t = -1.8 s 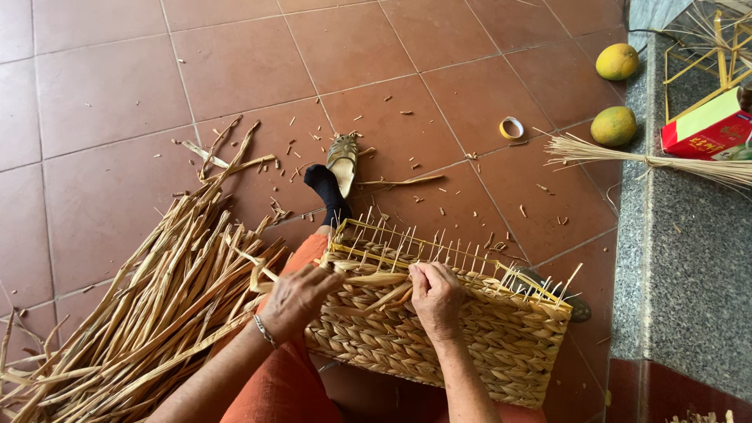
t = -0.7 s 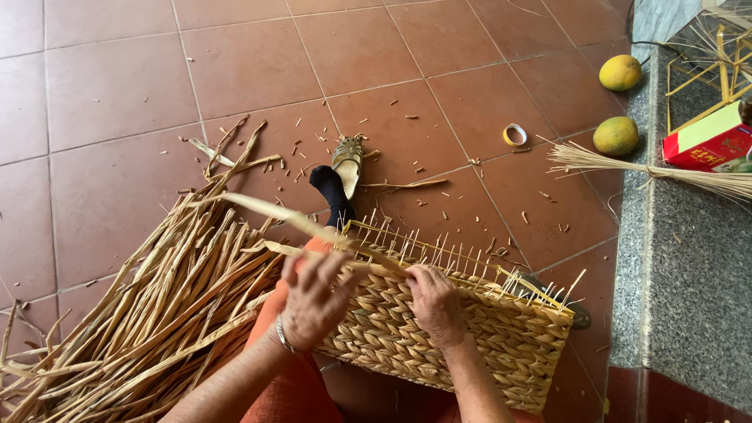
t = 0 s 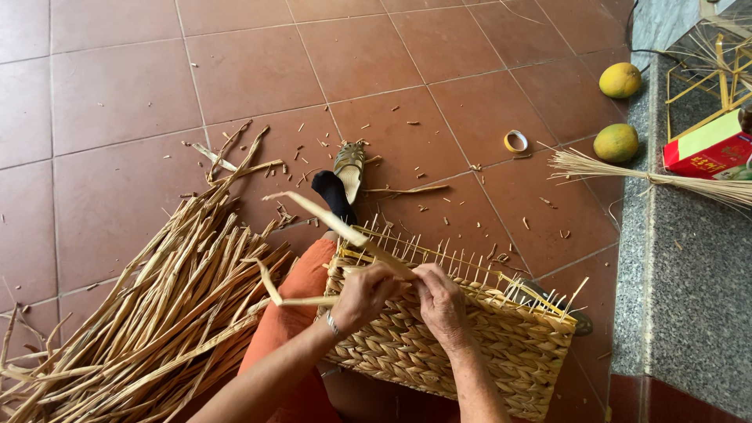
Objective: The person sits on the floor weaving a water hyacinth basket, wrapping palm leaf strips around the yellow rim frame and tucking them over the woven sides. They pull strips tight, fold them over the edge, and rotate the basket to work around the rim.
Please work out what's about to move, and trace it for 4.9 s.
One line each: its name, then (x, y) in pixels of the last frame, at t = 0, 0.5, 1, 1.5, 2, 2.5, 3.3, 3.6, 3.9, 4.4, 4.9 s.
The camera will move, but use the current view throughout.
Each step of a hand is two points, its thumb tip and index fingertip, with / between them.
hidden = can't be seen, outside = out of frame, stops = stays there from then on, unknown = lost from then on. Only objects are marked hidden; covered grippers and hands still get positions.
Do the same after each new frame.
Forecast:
long dried weaving strip: (335, 223) (354, 306) (356, 305) (361, 287) (301, 273) (293, 288) (354, 279) (352, 274) (341, 275) (301, 243) (306, 268)
shorter dried weaving strip: (300, 301) (362, 271) (356, 277) (358, 277) (311, 194) (297, 204) (359, 297) (356, 291) (349, 288) (283, 270) (284, 297)
left hand: (397, 281)/(399, 279) (350, 273)/(354, 253) (334, 275)/(328, 266) (330, 291)/(344, 277) (374, 287)/(388, 266) (383, 295)/(382, 292) (342, 294)/(333, 284) (335, 282)/(329, 275) (329, 294)/(327, 281) (358, 286)/(366, 267) (376, 281)/(374, 278)
right hand: (414, 279)/(411, 275) (400, 285)/(403, 278) (405, 271)/(413, 267) (395, 290)/(392, 277) (399, 282)/(396, 276) (395, 277)/(393, 270) (392, 268)/(397, 266) (391, 262)/(392, 262) (387, 274)/(383, 267) (390, 274)/(388, 267) (392, 270)/(387, 266)

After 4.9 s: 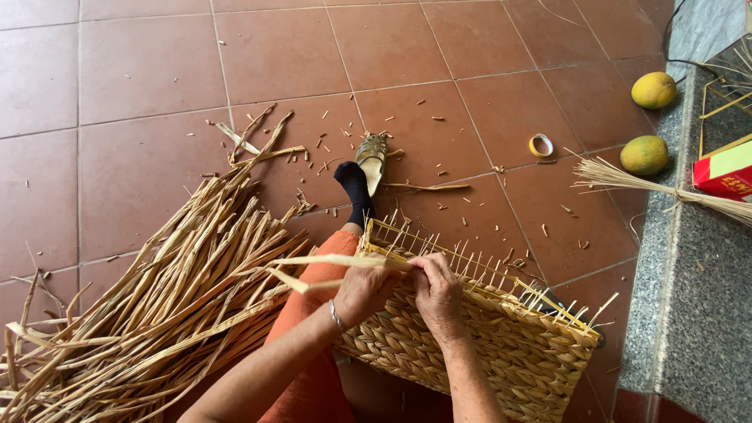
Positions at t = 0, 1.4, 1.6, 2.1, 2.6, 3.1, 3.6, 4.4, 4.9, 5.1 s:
long dried weaving strip: (329, 260) (366, 279) (345, 269) (284, 243) (267, 261) (302, 208) (365, 261) (287, 256) (355, 302) (354, 304)
shorter dried weaving strip: (305, 287) (352, 259) (287, 226) (320, 189) (310, 187) (339, 292) (351, 284) (341, 262) (296, 264) (295, 273)
left hand: (398, 278)/(396, 275) (341, 282)/(342, 274) (332, 263)/(341, 250) (378, 273)/(388, 258) (379, 256)/(375, 254) (362, 252)/(366, 228) (352, 260)/(344, 253) (268, 251)/(265, 249) (373, 288)/(376, 268) (370, 297)/(373, 275)
right hand: (415, 269)/(411, 264) (397, 269)/(388, 258) (392, 277)/(390, 265) (403, 261)/(404, 258) (398, 260)/(397, 253) (387, 263)/(389, 260) (389, 253)/(396, 245) (370, 272)/(371, 271) (384, 288)/(381, 277) (375, 294)/(377, 276)

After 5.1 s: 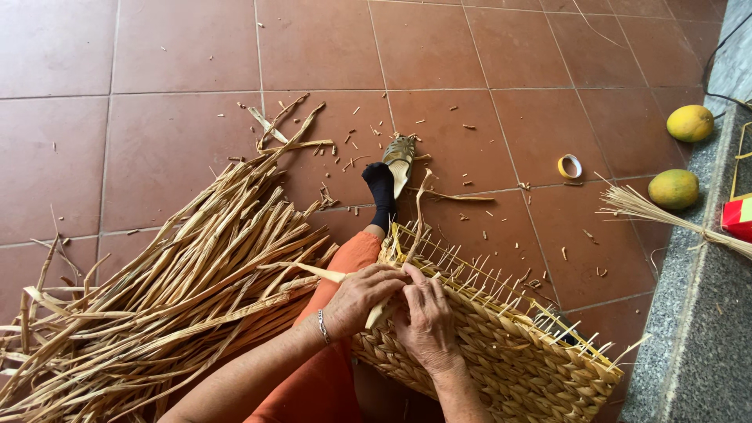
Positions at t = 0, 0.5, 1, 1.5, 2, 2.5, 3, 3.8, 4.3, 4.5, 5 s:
woven water hyacinth basket with yellow frame: (484, 349) (485, 346) (483, 347) (486, 347) (487, 346) (483, 342) (482, 337) (486, 342) (471, 317) (463, 345) (454, 351)
long dried weaving strip: (378, 313) (388, 293) (380, 288) (329, 292) (341, 275) (327, 278) (257, 306) (409, 168) (510, 155) (489, 215) (470, 243)
shorter dried weaving strip: (323, 274) (358, 287) (404, 261) (360, 238) (343, 236) (340, 237) (313, 229) (398, 202) (472, 171) (459, 254) (467, 328)
left hand: (396, 307)/(402, 285) (395, 257)/(399, 262) (387, 248)/(384, 248) (333, 212)/(322, 213) (290, 206)/(288, 207) (272, 241)/(277, 244) (367, 250)/(369, 247) (350, 266)/(349, 248) (386, 297)/(371, 248) (381, 342)/(362, 288) (372, 344)/(355, 292)
right hand: (400, 304)/(405, 286) (384, 294)/(405, 293) (415, 294)/(422, 286) (407, 274)/(417, 269) (416, 289)/(413, 275) (401, 255)/(399, 244) (403, 255)/(402, 249) (463, 247)/(473, 256) (615, 343)/(629, 342) (590, 375)/(590, 361) (587, 395)/(588, 381)

